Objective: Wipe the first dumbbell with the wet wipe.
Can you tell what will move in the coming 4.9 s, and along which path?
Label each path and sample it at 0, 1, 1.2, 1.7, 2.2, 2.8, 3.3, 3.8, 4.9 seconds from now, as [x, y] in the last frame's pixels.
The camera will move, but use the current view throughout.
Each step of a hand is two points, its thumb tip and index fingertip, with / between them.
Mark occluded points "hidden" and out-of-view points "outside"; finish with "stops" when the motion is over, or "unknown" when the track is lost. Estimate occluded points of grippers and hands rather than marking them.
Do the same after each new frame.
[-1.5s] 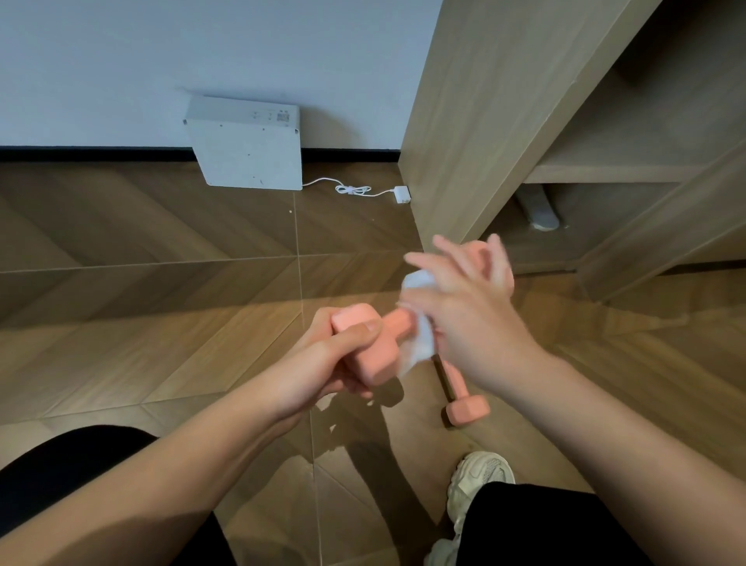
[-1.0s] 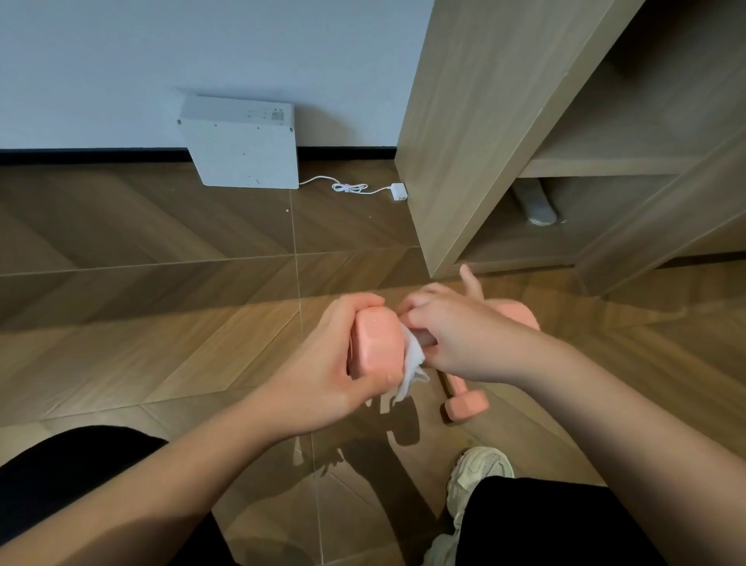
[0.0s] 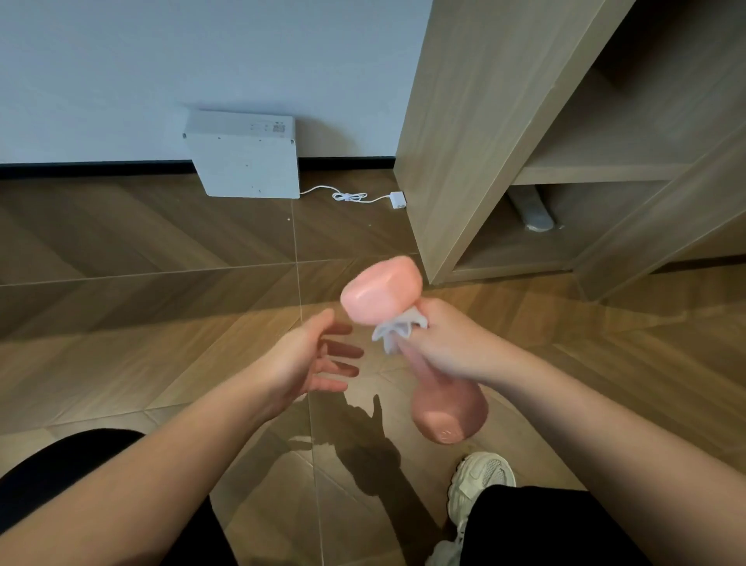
pink dumbbell: [416, 354] [380, 306] [382, 299] [386, 311] [392, 290] [386, 304] [390, 320] [401, 301] [420, 303]
white wet wipe: [397, 328] [407, 257] [404, 245] [385, 271] [409, 240] [390, 254] [392, 276] [424, 247] [425, 250]
left hand: [334, 313]/[358, 334] [383, 333]/[391, 342] [385, 327]/[392, 334] [386, 336]/[377, 346] [381, 322]/[406, 332] [379, 332]/[396, 335] [385, 349]/[393, 353] [393, 327]/[410, 343] [411, 325]/[399, 347]
right hand: [389, 326]/[384, 346] [404, 265]/[377, 261] [400, 255]/[379, 260] [392, 279]/[394, 271] [406, 244]/[368, 244] [391, 248]/[397, 270] [392, 277]/[400, 294] [418, 252]/[390, 248] [423, 260]/[417, 258]

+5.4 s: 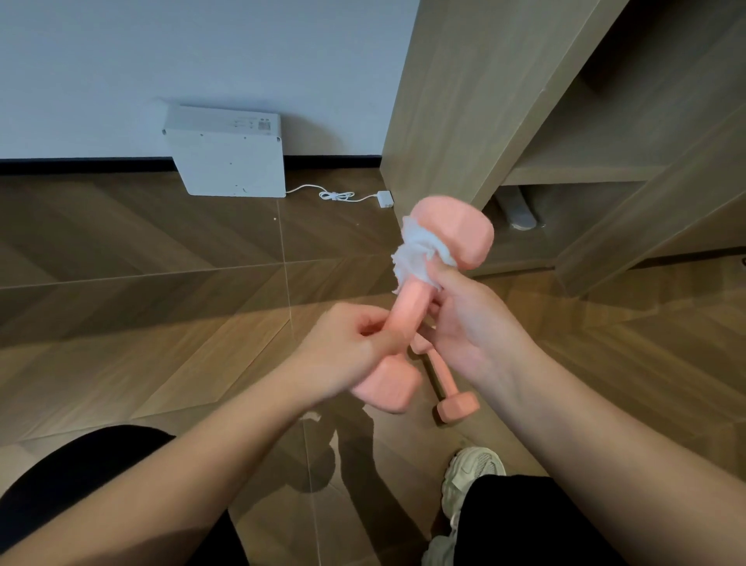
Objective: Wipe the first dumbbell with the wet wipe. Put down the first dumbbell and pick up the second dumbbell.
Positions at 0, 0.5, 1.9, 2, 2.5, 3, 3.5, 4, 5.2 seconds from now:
pink dumbbell: [414, 305] [441, 269] [440, 244] [435, 249] [419, 240] [405, 222] [424, 233] [412, 254] [398, 246]
white wet wipe: [417, 253] [465, 221] [471, 190] [455, 202] [447, 186] [374, 254] [419, 257] [418, 263] [444, 295]
left hand: [411, 330]/[404, 349] [393, 307]/[423, 315] [404, 313]/[374, 282] [411, 321]/[368, 273] [385, 306]/[360, 271] [370, 290]/[371, 268] [402, 251]/[375, 246] [402, 270]/[388, 232] [413, 281]/[402, 259]
right hand: [417, 259]/[403, 263] [461, 232]/[447, 226] [466, 200]/[451, 205] [449, 215]/[435, 220] [431, 209]/[432, 208] [371, 259]/[375, 250] [408, 266]/[413, 266] [417, 271]/[412, 272] [452, 287]/[445, 282]

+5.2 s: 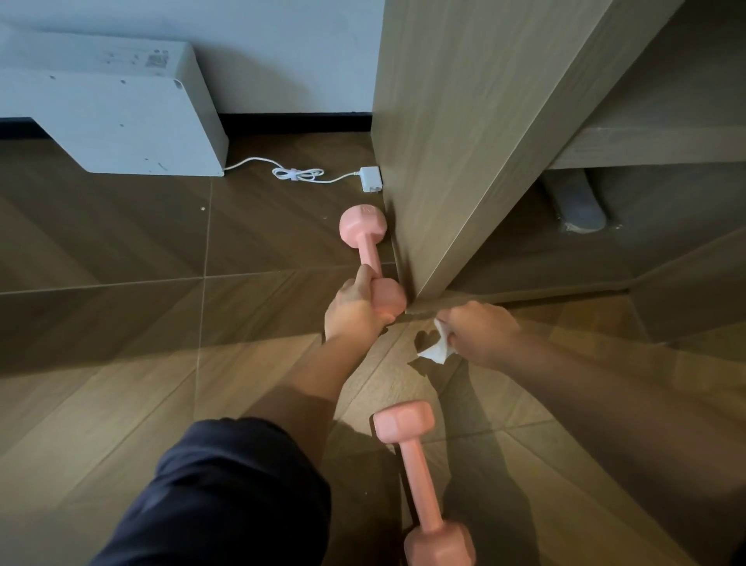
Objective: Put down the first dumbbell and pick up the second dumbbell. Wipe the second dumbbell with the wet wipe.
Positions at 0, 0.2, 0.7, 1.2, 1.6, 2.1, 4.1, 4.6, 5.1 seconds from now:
white wet wipe: [437, 345] [439, 343] [436, 347] [441, 349] [454, 401] [443, 447] hidden hidden hidden
left hand: [390, 317]/[375, 282] [393, 318]/[379, 283] [393, 315]/[390, 278] [390, 312]/[390, 269] [364, 381]/[345, 364] [427, 455]/[435, 450] unknown
right hand: [451, 335]/[442, 323] [450, 335]/[438, 317] [446, 341]/[434, 319] [453, 340]/[441, 320] [464, 393]/[453, 378] [452, 442]/[453, 444] unknown

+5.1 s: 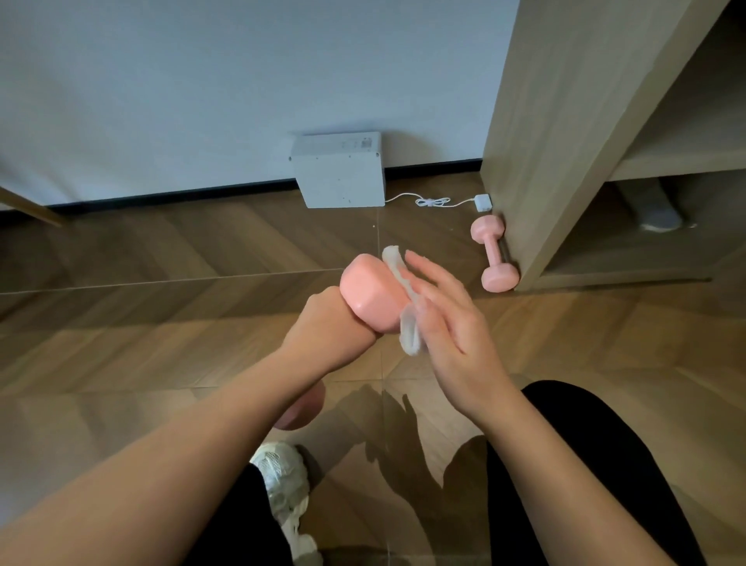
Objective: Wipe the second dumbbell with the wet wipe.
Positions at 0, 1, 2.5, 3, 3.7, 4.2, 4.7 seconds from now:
pink dumbbell: [333, 345] [340, 359] [317, 338] [349, 295] [268, 281] stops
white wet wipe: [407, 301] [379, 266] [400, 295] [433, 355] [367, 292] [336, 293] [373, 303]
left hand: [373, 315]/[362, 331] [379, 326]/[374, 340] [358, 340]/[352, 339] [367, 304]/[348, 336] [257, 219]/[248, 252] [250, 219]/[241, 252] [259, 223]/[250, 252]
right hand: [416, 293]/[398, 260] [419, 269]/[379, 255] [373, 353]/[378, 282] [410, 308]/[400, 310] [330, 316]/[344, 266] [315, 336]/[330, 279] [388, 305]/[345, 258]

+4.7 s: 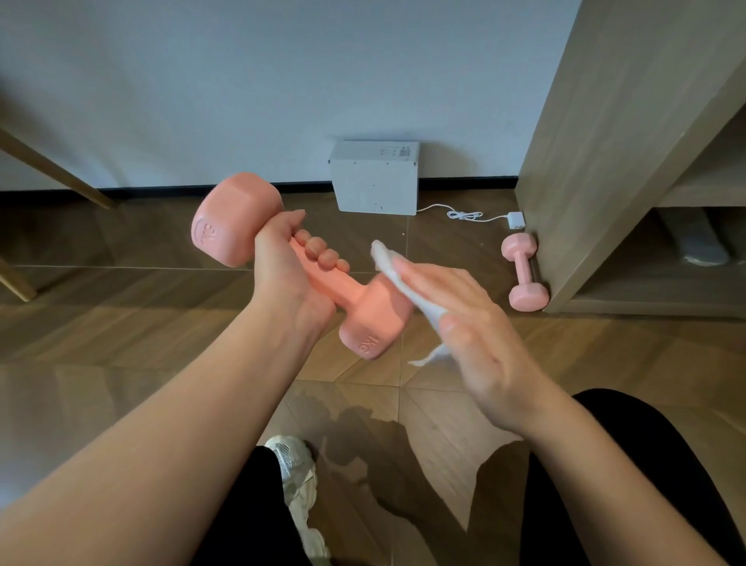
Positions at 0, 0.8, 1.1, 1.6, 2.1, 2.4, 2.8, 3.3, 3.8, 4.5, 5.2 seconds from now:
pink dumbbell: [315, 273] [325, 278] [332, 281] [328, 270] [330, 260] [331, 256] [341, 262] [361, 274] [339, 261] [335, 268] [325, 269]
white wet wipe: [417, 301] [417, 300] [424, 295] [405, 297] [412, 275] [419, 281] [417, 281] [429, 280] [422, 299] [409, 277] [406, 281]
left hand: [309, 215]/[299, 242] [325, 224]/[313, 248] [332, 226]/[320, 249] [330, 218]/[316, 244] [333, 208]/[320, 235] [336, 206]/[323, 234] [351, 211]/[335, 239] [371, 220]/[367, 243] [340, 209]/[338, 238] [344, 223]/[333, 246] [333, 228]/[320, 249]
right hand: [433, 304]/[392, 255] [430, 303]/[416, 285] [436, 301]/[424, 288] [370, 357]/[407, 288] [375, 342]/[413, 260] [381, 342]/[418, 269] [376, 353]/[409, 270] [390, 337]/[430, 268] [390, 338]/[421, 292] [369, 359]/[404, 260] [363, 360]/[395, 275]

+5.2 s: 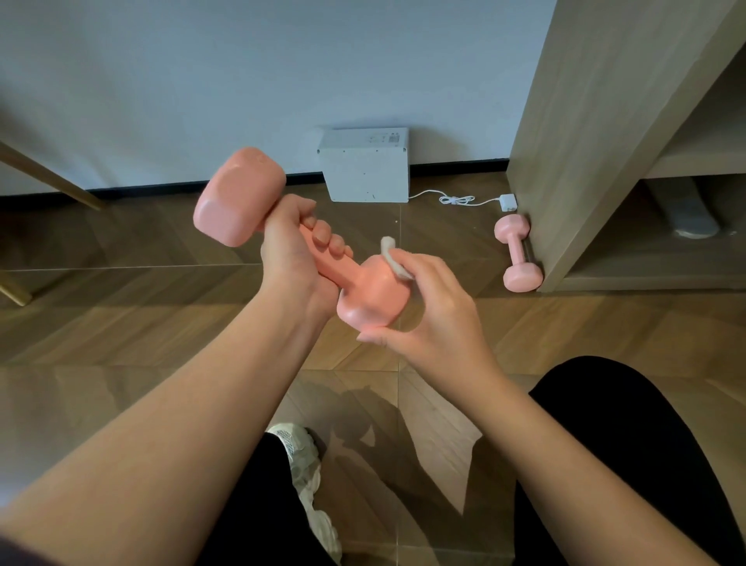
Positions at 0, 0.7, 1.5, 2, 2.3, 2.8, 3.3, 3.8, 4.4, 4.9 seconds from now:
white wet wipe: [395, 258] [392, 268] [397, 247] [418, 259] [373, 275] [393, 250] [406, 255] [390, 261] [391, 247] [374, 272]
left hand: [320, 208]/[308, 229] [320, 188]/[322, 220] [308, 193]/[306, 220] [320, 187]/[318, 215] [323, 203]/[323, 227] [307, 198]/[306, 223] [317, 199]/[312, 219] [321, 203]/[320, 221] [312, 205]/[309, 224] [311, 204]/[300, 221]
right hand: [356, 338]/[384, 253] [354, 324]/[395, 255] [349, 338]/[385, 242] [356, 340]/[396, 242] [363, 328]/[375, 260] [346, 348]/[383, 241] [355, 341]/[387, 245] [353, 337]/[384, 243] [397, 286]/[394, 235] [371, 306]/[375, 259]

